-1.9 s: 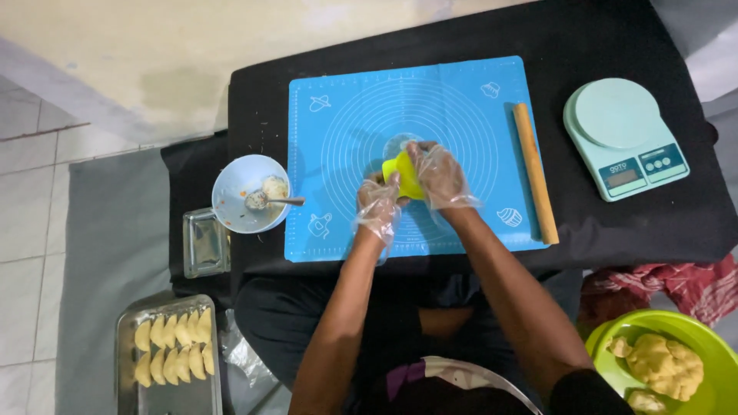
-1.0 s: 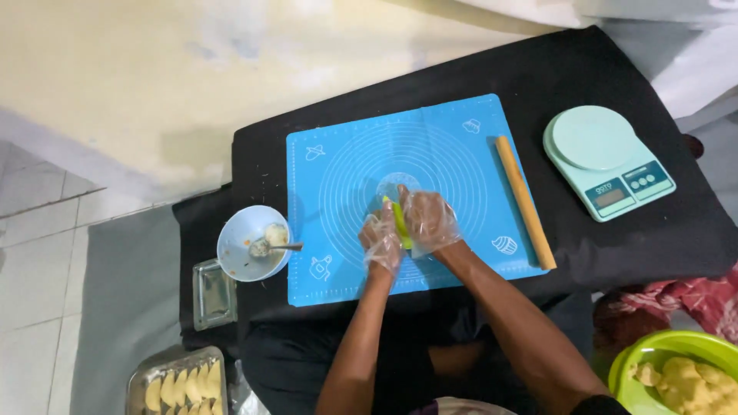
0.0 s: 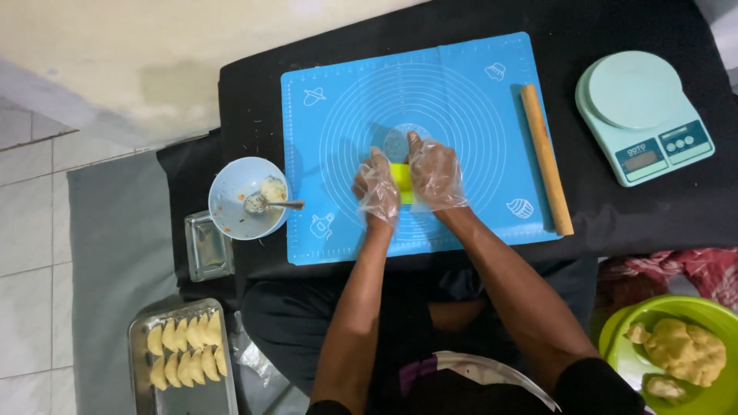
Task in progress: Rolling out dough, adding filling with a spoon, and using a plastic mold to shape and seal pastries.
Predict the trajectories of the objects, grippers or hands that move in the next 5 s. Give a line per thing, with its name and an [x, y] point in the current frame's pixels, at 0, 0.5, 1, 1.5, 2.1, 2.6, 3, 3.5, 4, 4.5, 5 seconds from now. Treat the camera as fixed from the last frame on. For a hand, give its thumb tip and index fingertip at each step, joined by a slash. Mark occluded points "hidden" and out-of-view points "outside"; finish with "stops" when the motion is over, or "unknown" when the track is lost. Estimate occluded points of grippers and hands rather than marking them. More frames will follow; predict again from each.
lime green plastic pastry mold: [401, 181] [407, 181] [411, 176] [412, 172] [404, 166] [401, 167] [407, 163] [408, 161] [408, 156] [405, 157] [412, 150]
left hand: [378, 160]/[384, 169] [384, 173]/[377, 154] [393, 170]/[380, 146] [391, 167]/[388, 155] [369, 144]/[386, 161] [367, 140]/[378, 159] [369, 143]/[389, 162] [391, 154]/[391, 160] [407, 168]/[395, 154] [412, 166]/[396, 156] [405, 155]/[396, 154]
right hand: [409, 134]/[410, 162] [429, 131]/[420, 157] [416, 134]/[423, 154] [418, 128]/[412, 150] [403, 157]/[416, 161] [409, 153]/[412, 162] [412, 151]/[418, 161] [428, 142]/[425, 155] [415, 148]/[420, 152] [410, 150]/[419, 148] [420, 147]/[426, 146]

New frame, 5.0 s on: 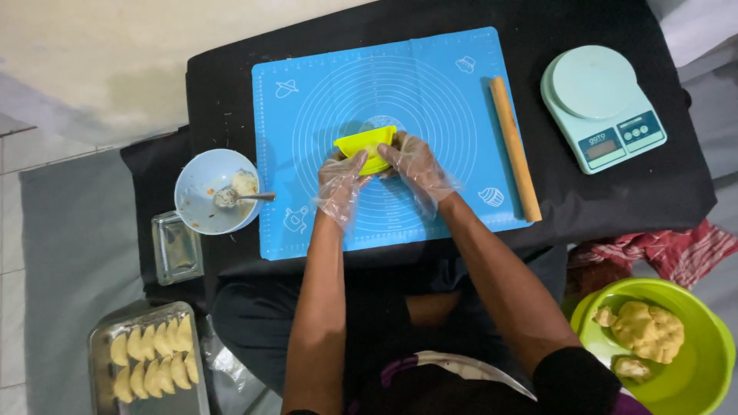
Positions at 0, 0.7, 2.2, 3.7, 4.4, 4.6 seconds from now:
left hand: [361, 154]/[353, 153] [374, 169]/[356, 163] [371, 151]/[356, 147] [352, 148]/[356, 152] [342, 142]/[343, 147] [339, 141]/[343, 145]
right hand: [375, 145]/[382, 144] [373, 156]/[380, 153] [374, 142]/[378, 138] [384, 143]/[388, 145] [381, 133]/[378, 151] [382, 131]/[379, 149]

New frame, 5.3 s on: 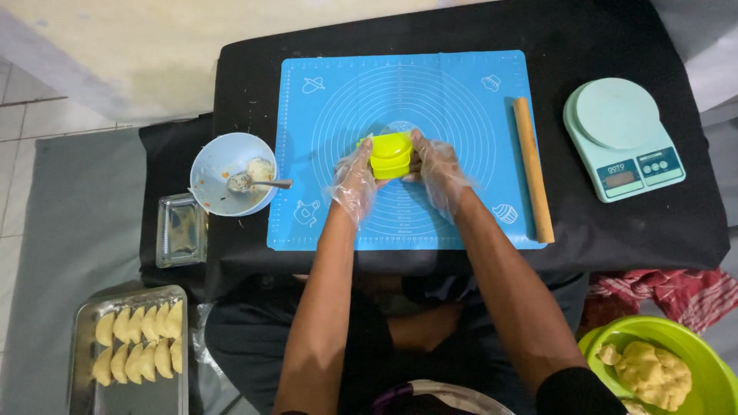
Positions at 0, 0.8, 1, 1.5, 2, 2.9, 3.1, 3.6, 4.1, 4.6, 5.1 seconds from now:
lime green plastic pastry mold: [390, 154] [388, 154] [386, 156] [385, 155] [387, 155] [384, 161] [380, 163] [387, 171] [402, 175] [400, 189] [405, 191]
left hand: [371, 132]/[375, 140] [378, 146]/[372, 151] [378, 152]/[369, 153] [379, 152]/[369, 151] [385, 154]/[371, 152] [368, 149]/[370, 155] [369, 151]/[371, 157] [371, 159]/[382, 158] [392, 171]/[386, 171] [404, 171]/[400, 176] [404, 173]/[400, 178]
right hand: [417, 128]/[409, 148] [398, 140]/[403, 150] [399, 142]/[402, 150] [399, 144]/[400, 150] [400, 145]/[404, 152] [405, 143]/[401, 158] [405, 144]/[401, 159] [409, 156]/[402, 164] [402, 159]/[404, 167] [396, 149]/[412, 178] [403, 148]/[411, 175]

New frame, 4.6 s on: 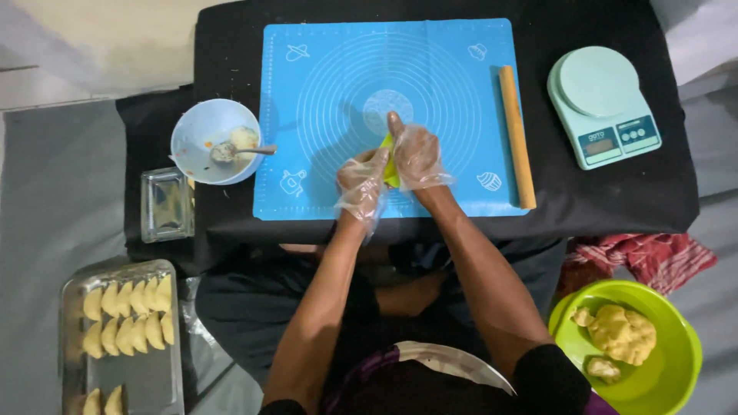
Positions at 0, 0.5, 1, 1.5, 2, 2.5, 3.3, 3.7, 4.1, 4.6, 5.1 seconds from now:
lime green plastic pastry mold: [390, 164] [395, 165] [390, 165] [365, 162] [360, 174] [351, 186] [355, 190] [354, 191] [360, 197] [359, 205] [355, 192]
half-moon filled pastry: hidden hidden hidden hidden hidden hidden hidden hidden [367, 207] [361, 220] [349, 210]
left hand: [393, 144]/[390, 150] [394, 147]/[389, 152] [394, 149]/[387, 155] [324, 158]/[354, 133] [315, 160]/[357, 146] [311, 182]/[358, 166] [307, 168]/[348, 174] [312, 174]/[353, 173] [306, 186]/[348, 183] [374, 224]/[311, 200] [329, 193]/[346, 193]
right hand: [385, 121]/[402, 152] [392, 120]/[401, 149] [382, 128]/[400, 155] [386, 131]/[381, 146] [368, 194]/[363, 168] [373, 197]/[364, 177] [367, 220]/[355, 193] [363, 224]/[351, 194] [365, 174]/[353, 157] [371, 192]/[359, 183] [356, 206]/[361, 196]

